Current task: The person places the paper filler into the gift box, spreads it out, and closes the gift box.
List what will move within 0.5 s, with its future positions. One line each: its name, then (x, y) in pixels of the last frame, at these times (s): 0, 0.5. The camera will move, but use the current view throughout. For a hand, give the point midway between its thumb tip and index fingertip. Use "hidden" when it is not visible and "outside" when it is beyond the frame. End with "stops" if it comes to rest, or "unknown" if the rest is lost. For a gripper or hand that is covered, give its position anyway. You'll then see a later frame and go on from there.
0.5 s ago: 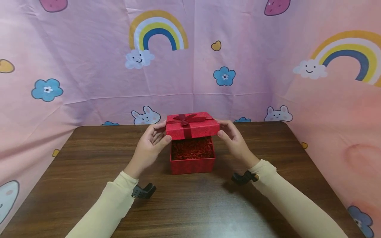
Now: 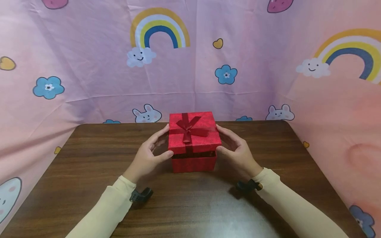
right hand: (211, 137) (209, 144)

